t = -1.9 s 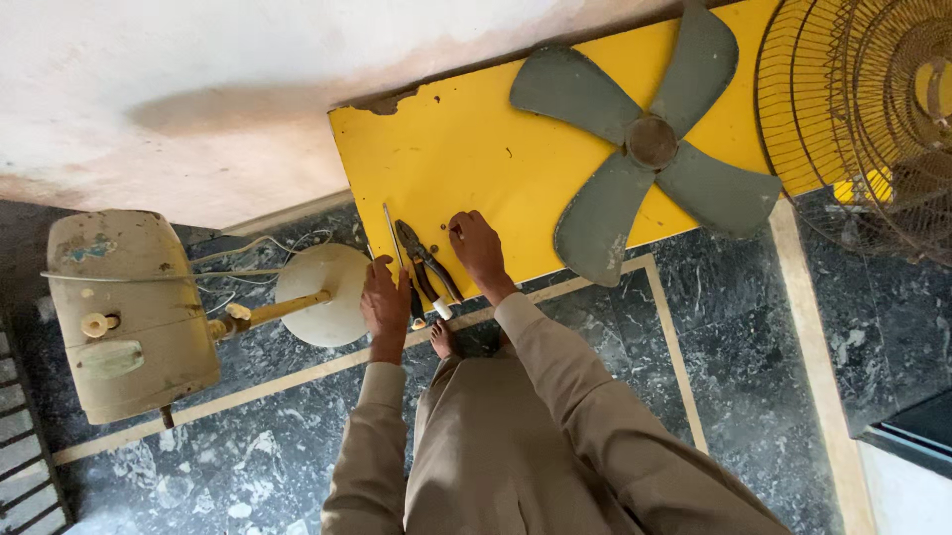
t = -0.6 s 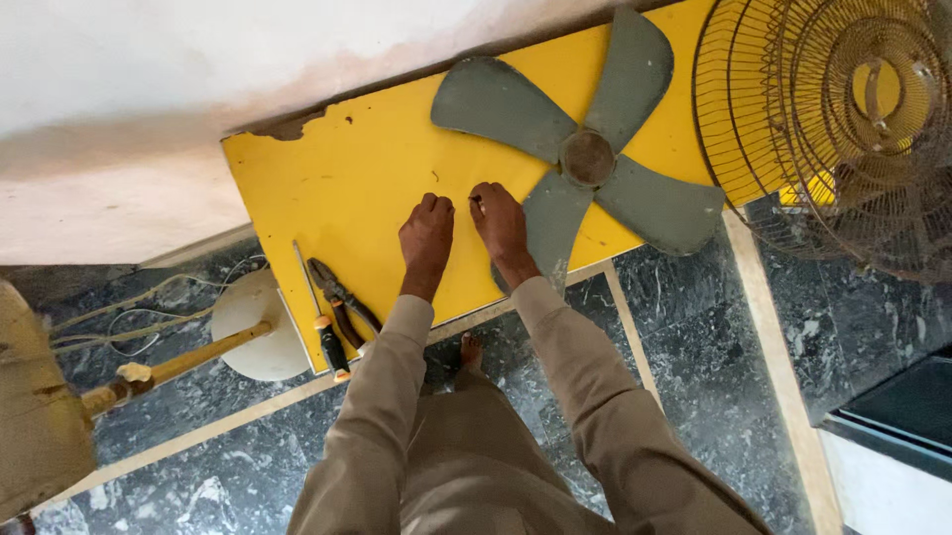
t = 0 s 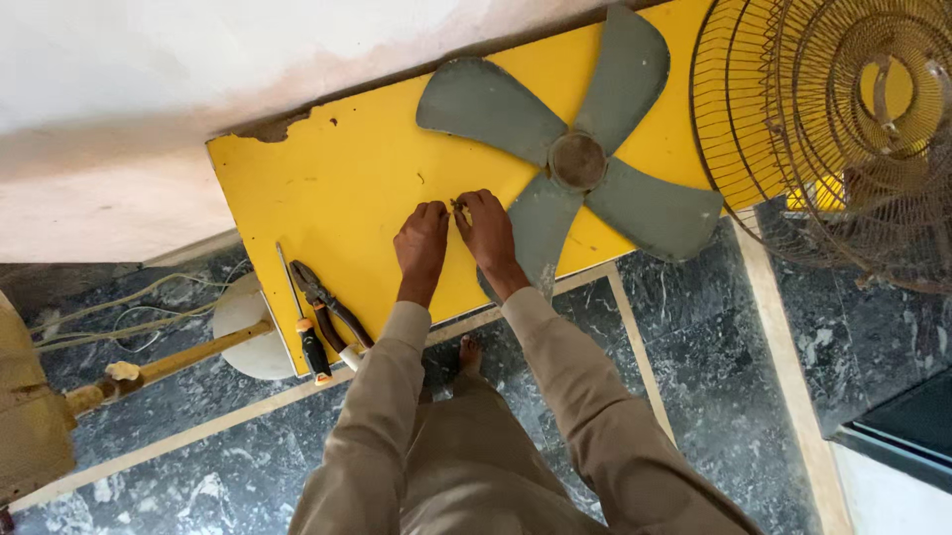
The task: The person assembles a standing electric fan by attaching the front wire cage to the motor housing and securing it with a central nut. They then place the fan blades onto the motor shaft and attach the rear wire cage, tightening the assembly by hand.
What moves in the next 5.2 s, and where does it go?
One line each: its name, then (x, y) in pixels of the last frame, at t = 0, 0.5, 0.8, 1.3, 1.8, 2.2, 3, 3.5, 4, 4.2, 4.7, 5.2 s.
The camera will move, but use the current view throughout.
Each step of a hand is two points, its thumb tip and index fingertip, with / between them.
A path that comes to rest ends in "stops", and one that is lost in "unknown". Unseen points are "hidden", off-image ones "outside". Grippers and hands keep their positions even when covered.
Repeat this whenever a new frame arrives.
left hand: (445, 214)/(441, 210) (447, 221)/(442, 209) (448, 276)/(443, 237) (439, 308)/(434, 267) (441, 305)/(430, 260) (486, 279)/(481, 242) (593, 274)/(566, 237) (589, 274)/(560, 238) (592, 273)/(561, 237) stops
right hand: (458, 211)/(463, 199) (464, 216)/(469, 201) (474, 262)/(467, 221) (476, 265)/(462, 229) (476, 276)/(465, 240) (532, 259)/(543, 220) (611, 254)/(617, 217) (613, 251)/(617, 215) stops

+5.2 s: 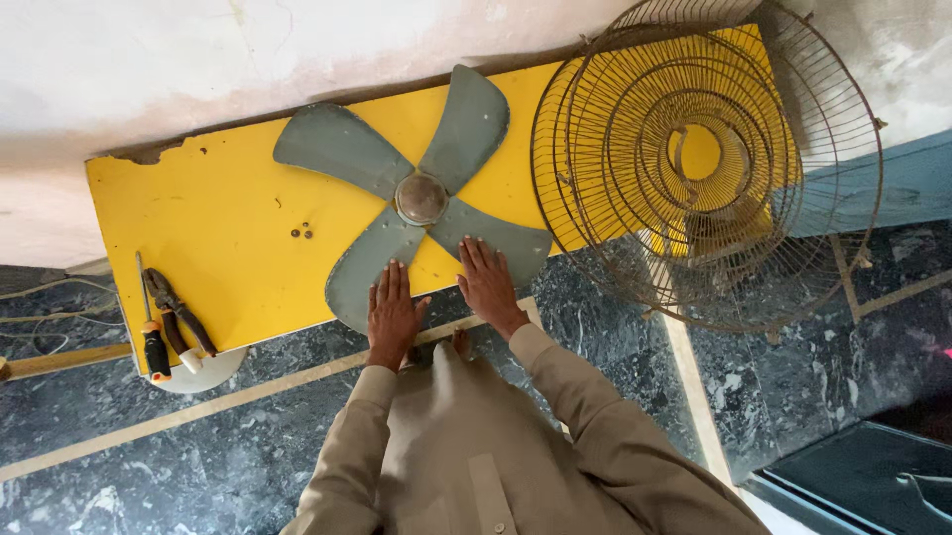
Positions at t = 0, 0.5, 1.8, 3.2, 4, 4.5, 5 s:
wire fan cage with rim clips and open centre: (714, 159) (714, 159) (714, 159) (714, 159) (737, 185) (756, 187) (783, 191)
left hand: (430, 297)/(401, 261) (440, 292)/(414, 255) (696, 315)/(700, 268) (677, 254)/(676, 209) (620, 247)/(633, 204) (616, 242)/(625, 201) (628, 240)/(630, 204)
right hand: (457, 275)/(462, 243) (461, 275)/(467, 242) (721, 311)/(753, 279) (816, 268)/(864, 248) (828, 273)/(864, 250) (838, 273)/(869, 247) (842, 269)/(889, 250)

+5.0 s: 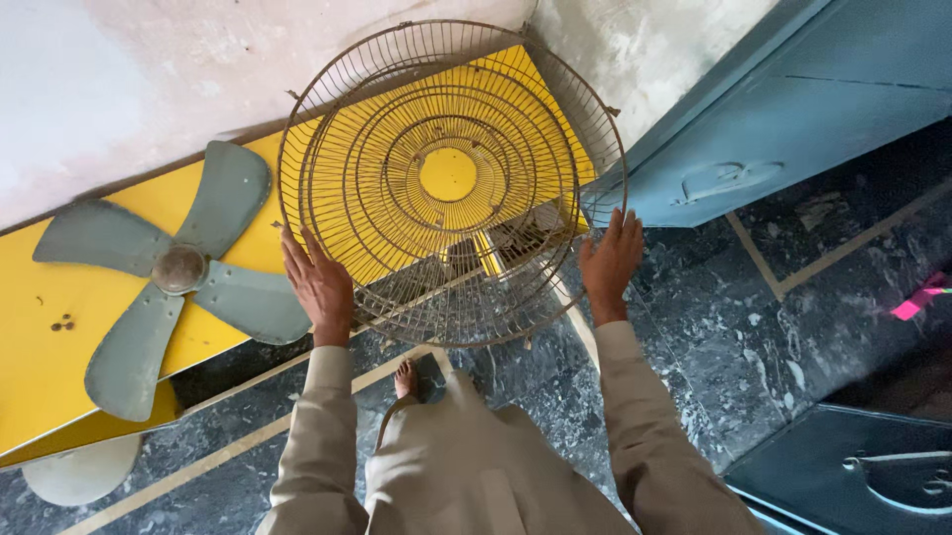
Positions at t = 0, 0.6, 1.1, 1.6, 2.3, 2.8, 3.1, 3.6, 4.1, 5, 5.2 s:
wire fan cage with rim clips and open centre: (451, 178) (451, 178) (451, 178) (442, 178) (443, 181) (438, 171) (439, 178) (433, 189) (433, 189) (426, 192) (426, 192)
left hand: (325, 256)/(298, 222) (449, 278)/(436, 238) (384, 269)/(364, 226) (327, 257)/(271, 222) (300, 265)/(268, 235) (291, 267)/(257, 237) (294, 268)/(260, 236) (355, 258)/(310, 217) (429, 253)/(417, 216) (403, 200)/(394, 187) (402, 196)/(396, 184)
right hand: (592, 237)/(619, 208) (452, 282)/(458, 240) (526, 238)/(551, 202) (593, 237)/(619, 212) (603, 242)/(619, 220) (608, 238)/(624, 218) (604, 240)/(619, 219) (525, 230)/(549, 197) (460, 237)/(470, 207) (470, 197)/(474, 187) (472, 200)/(475, 194)

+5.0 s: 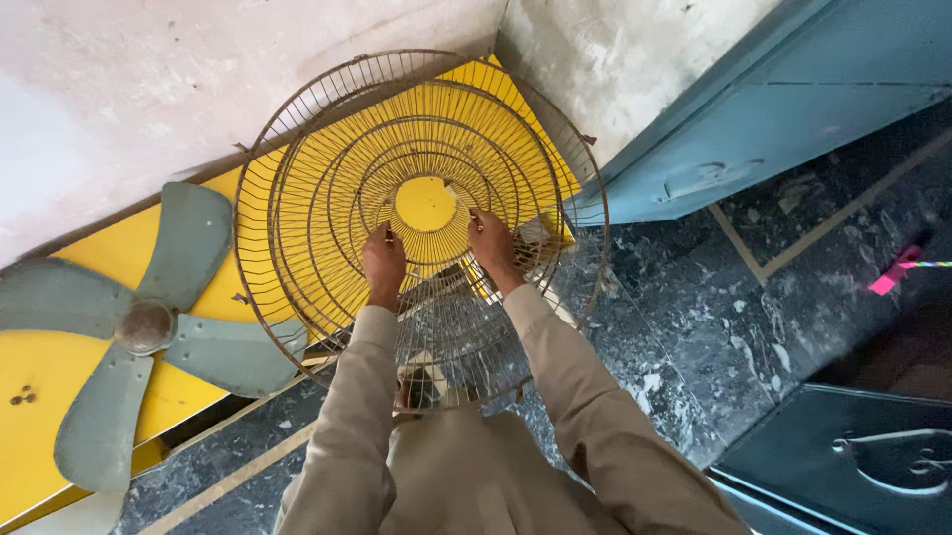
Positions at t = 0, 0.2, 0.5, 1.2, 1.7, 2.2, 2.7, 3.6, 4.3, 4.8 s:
wire fan cage with rim clips and open centre: (424, 220) (424, 219) (422, 220) (423, 222) (422, 223) (425, 224) (431, 240) (432, 260) (433, 259) (443, 259)
left hand: (399, 227)/(388, 214) (398, 223)/(390, 210) (395, 225)/(390, 216) (399, 228)/(391, 213) (397, 233)/(392, 217) (399, 228)/(396, 213) (404, 240)/(398, 223) (408, 271)/(403, 257) (410, 202)/(389, 151) (414, 202)/(392, 147)
right hand: (467, 218)/(470, 207) (469, 219)/(471, 213) (462, 211)/(464, 209) (467, 214)/(468, 211) (468, 215)/(469, 207) (470, 219)/(471, 213) (471, 233)/(476, 238) (469, 229)/(477, 203) (420, 148)/(413, 108) (403, 144)/(396, 101)

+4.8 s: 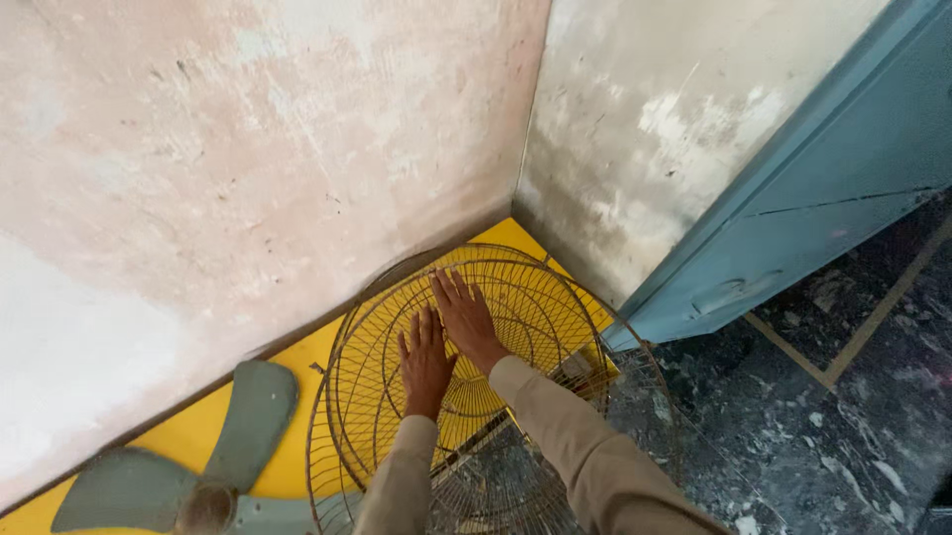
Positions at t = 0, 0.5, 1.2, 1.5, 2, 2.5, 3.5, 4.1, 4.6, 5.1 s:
wire fan cage with rim clips and open centre: (488, 409) (487, 412) (486, 414) (483, 415) (487, 404) (486, 413) (491, 408) (481, 392) (483, 377) (453, 394)
left hand: (456, 356)/(434, 311) (452, 356)/(434, 320) (455, 356)/(439, 322) (456, 364)/(438, 328) (455, 412)/(443, 396) (463, 421)/(455, 409) (461, 428)/(454, 417) (450, 411)/(443, 403) (447, 406)/(439, 396) (408, 421)/(400, 410)
right hand: (443, 307)/(435, 275) (439, 304)/(432, 272) (445, 308)/(434, 277) (489, 359)/(495, 322) (523, 389)/(531, 377) (530, 404)/(535, 399) (537, 401)/(538, 398) (539, 385)/(539, 375) (546, 374)/(544, 364) (517, 380)/(515, 367)

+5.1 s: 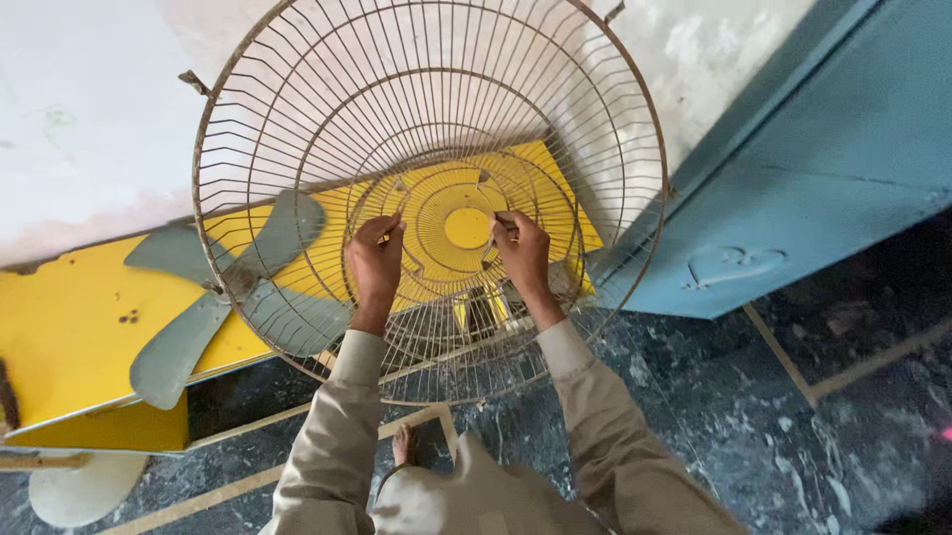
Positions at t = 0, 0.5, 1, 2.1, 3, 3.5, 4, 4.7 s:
wire fan cage with rim clips and open centre: (440, 217) (377, 238) (258, 279) outside outside outside outside outside
left hand: (400, 223)/(396, 213) (335, 253)/(329, 241) (215, 300)/(207, 290) outside outside outside outside outside
right hand: (494, 223)/(496, 216) (435, 235)/(439, 228) (328, 265)/(332, 256) (41, 380)/(48, 370) outside outside outside outside

